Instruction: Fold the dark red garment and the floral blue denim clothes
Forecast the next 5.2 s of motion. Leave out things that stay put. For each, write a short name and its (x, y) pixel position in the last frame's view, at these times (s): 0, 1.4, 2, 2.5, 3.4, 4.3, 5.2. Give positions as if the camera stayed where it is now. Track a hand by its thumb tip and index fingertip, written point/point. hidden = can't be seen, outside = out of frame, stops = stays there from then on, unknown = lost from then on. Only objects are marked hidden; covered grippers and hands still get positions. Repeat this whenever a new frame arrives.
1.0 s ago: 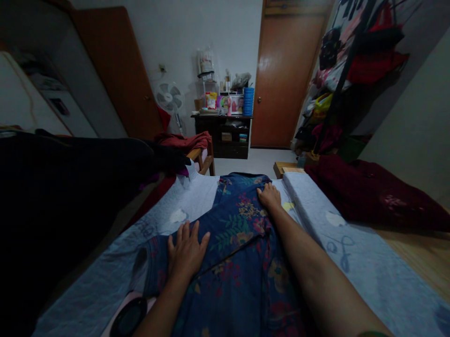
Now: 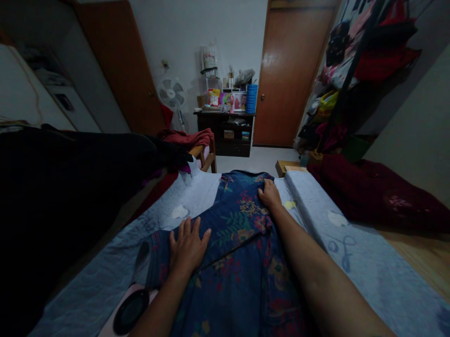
blue floral denim garment: (238, 251) (239, 251) (238, 259) (240, 265) (246, 281) (253, 272) (256, 279)
left hand: (206, 231)/(198, 219) (208, 231)/(198, 219) (175, 233)/(183, 224) unknown
right hand: (260, 188)/(263, 179) (255, 210)/(258, 200) (249, 246)/(252, 226) unknown

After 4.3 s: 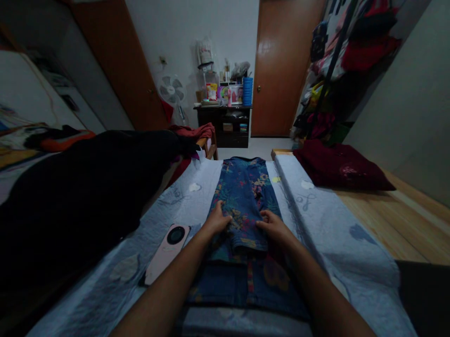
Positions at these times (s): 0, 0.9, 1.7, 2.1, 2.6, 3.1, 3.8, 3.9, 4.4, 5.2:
left hand: (232, 218)/(225, 202) (240, 237)/(241, 220) (237, 190)/(240, 192) (241, 194)/(240, 192) (241, 195)/(240, 196) (242, 199)/(239, 198) (239, 196)/(242, 189) stops
right hand: (256, 223)/(256, 216) (270, 244)/(264, 239) (260, 178)/(258, 175) (257, 170)/(256, 171) (253, 166)/(252, 168) (256, 167)/(254, 163) (251, 169)/(253, 160) (247, 171)/(247, 163) (241, 175)/(247, 169) (253, 187)/(254, 179)

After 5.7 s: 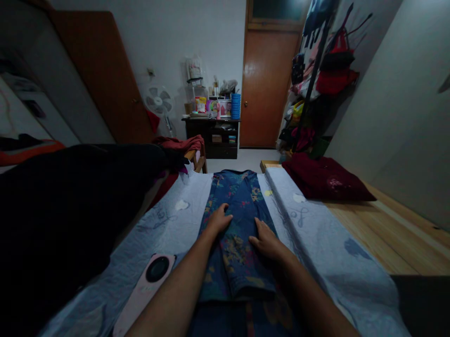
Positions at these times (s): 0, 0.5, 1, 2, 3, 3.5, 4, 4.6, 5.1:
left hand: (231, 216)/(228, 205) (235, 250)/(233, 230) (229, 260)/(228, 238) (229, 269)/(233, 249) (235, 212)/(234, 206) (249, 218)/(247, 216) (240, 213)/(246, 207) (243, 212)/(246, 209) (239, 207)/(242, 205)
right hand: (250, 238)/(254, 220) (258, 258)/(255, 238) (257, 264)/(252, 246) (259, 271)/(253, 256) (261, 212)/(259, 208) (263, 215)/(259, 208) (257, 213)/(250, 210) (256, 214)/(253, 210) (251, 215)/(245, 212)

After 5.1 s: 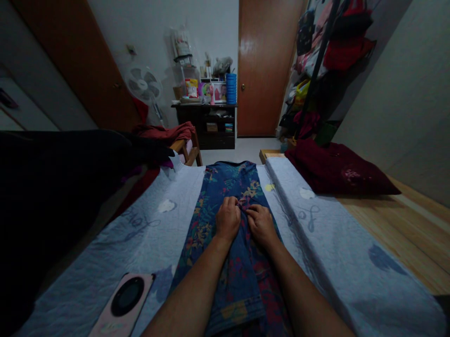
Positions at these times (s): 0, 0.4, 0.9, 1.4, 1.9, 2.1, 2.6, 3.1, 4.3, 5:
right hand: (250, 215)/(243, 212) (248, 215)/(242, 208) (249, 214)/(242, 206) (250, 214)/(242, 207) (247, 215)/(241, 208) (251, 215)/(244, 209) (250, 221)/(248, 221) (249, 219)/(243, 210) (253, 219)/(251, 218) (251, 212)/(247, 212)

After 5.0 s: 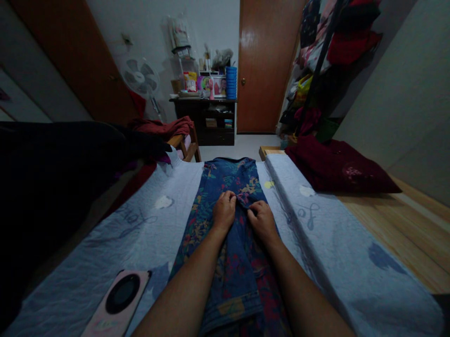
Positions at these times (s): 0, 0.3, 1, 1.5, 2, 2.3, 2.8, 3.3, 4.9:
left hand: (234, 197)/(236, 198) (233, 196)/(236, 198) (238, 197)/(240, 198) (231, 196)/(229, 187) (235, 211)/(230, 189) (228, 196)/(224, 184) (219, 191)/(219, 190) (223, 206)/(221, 205) (222, 197)/(220, 193)
right hand: (250, 210)/(246, 210) (246, 211)/(240, 211) (243, 219)/(236, 204) (248, 212)/(242, 201) (243, 214)/(238, 200) (242, 215)/(237, 200) (242, 214)/(238, 200) (242, 215)/(236, 200) (239, 201)/(231, 198)

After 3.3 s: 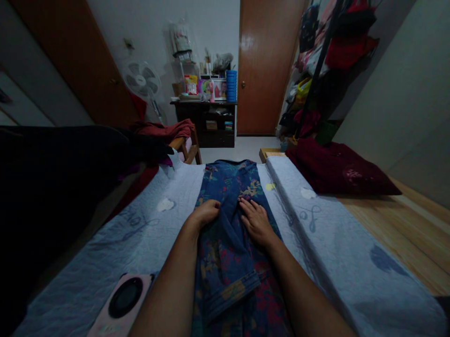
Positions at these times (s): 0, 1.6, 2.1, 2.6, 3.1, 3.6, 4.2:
left hand: (225, 209)/(223, 207) (224, 199)/(222, 196) (229, 201)/(230, 192) (226, 203)/(228, 190) (229, 201)/(231, 190) (226, 199)/(227, 195) (223, 200)/(224, 196)
right hand: (243, 217)/(238, 203) (241, 204)/(232, 200) (242, 202)/(233, 193) (242, 200)/(245, 187) (245, 202)/(242, 189) (241, 198)/(246, 195) (254, 200)/(254, 199)

